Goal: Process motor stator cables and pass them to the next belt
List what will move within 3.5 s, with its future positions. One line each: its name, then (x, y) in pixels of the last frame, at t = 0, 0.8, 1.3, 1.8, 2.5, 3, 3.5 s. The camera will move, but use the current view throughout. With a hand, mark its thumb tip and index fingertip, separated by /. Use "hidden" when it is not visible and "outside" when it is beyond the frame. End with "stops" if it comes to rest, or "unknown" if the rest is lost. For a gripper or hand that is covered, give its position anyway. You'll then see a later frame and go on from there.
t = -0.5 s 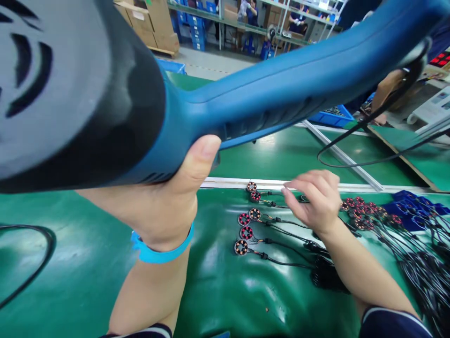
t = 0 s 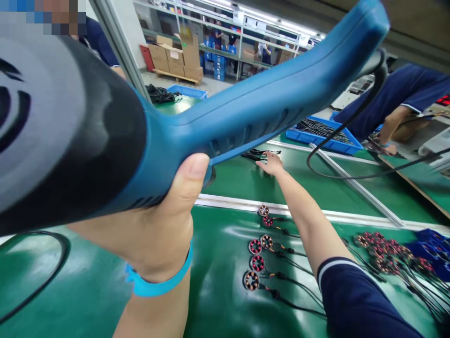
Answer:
blue and black heat gun: (163, 140) (151, 139) (166, 134) (166, 136) (172, 136) (170, 143) (169, 150)
pair of copper stators with black cables: hidden hidden hidden hidden hidden (273, 177) (282, 180)
right hand: (256, 163)/(263, 154) (251, 158)/(260, 151) (259, 170)/(261, 162) (276, 169)/(277, 165) (283, 181)/(282, 174) (326, 219)/(327, 214) (277, 187)/(281, 173)

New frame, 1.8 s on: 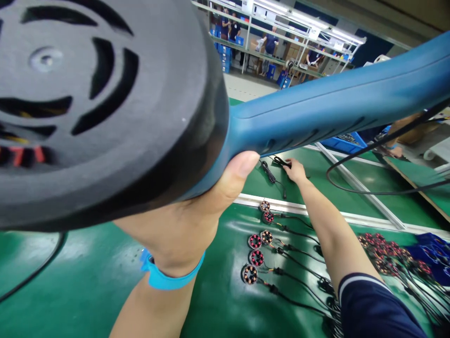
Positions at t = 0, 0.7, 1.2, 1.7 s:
blue and black heat gun: (207, 127) (204, 126) (199, 134) (195, 141)
pair of copper stators with black cables: hidden hidden (280, 174) (289, 177)
left hand: (247, 164)/(207, 129) (228, 179)/(147, 137) unknown
right hand: (283, 166)/(284, 161) (291, 178)/(290, 171) (332, 218)/(333, 213) (284, 184)/(288, 170)

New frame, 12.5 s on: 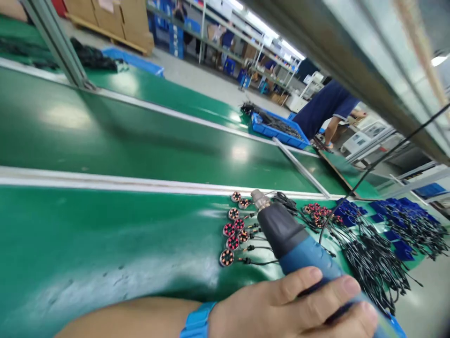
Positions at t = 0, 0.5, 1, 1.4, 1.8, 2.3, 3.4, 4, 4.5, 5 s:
blue and black heat gun: (309, 263) outside (427, 17) hidden hidden hidden hidden hidden hidden hidden
copper stator with black cable: (226, 257) (226, 257) (226, 257) (224, 255) (221, 256) (223, 277) (226, 290) (226, 301) stops
red stator with black cable: (233, 242) (233, 242) (233, 242) (233, 242) (233, 242) (233, 242) (233, 242) (226, 256) (220, 270) (224, 276)

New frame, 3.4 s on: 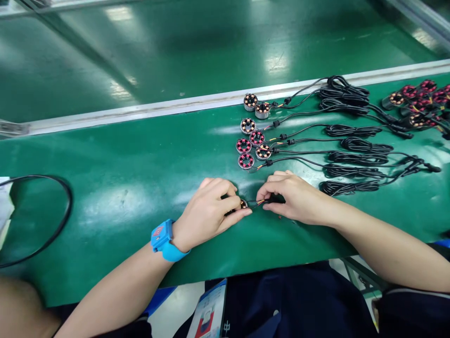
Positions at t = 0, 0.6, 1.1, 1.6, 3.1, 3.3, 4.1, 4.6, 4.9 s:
red stator with black cable: (246, 161) (240, 174) (233, 186) (236, 192) stops
red stator with black cable: (243, 146) (243, 146) (243, 146) (243, 146) (243, 177) (243, 182) stops
copper stator with black cable: (264, 151) (264, 151) (264, 151) (264, 151) (264, 151) (264, 151) (249, 159) (251, 164) (250, 166)
left hand: (249, 213)/(239, 212) (243, 184)/(236, 184) (243, 188)/(233, 179) (248, 205)/(238, 195) (251, 188)/(241, 183) (254, 169)/(254, 164) (250, 165)/(248, 156) (260, 171)/(249, 169) (255, 148)/(256, 139)
right hand: (265, 206)/(260, 203) (265, 213)/(260, 200) (265, 184)/(254, 180) (269, 186)/(259, 185) (278, 174)/(269, 172) (278, 179)/(270, 176) (283, 157)/(273, 157) (284, 159)/(275, 162) (282, 162)/(277, 164)

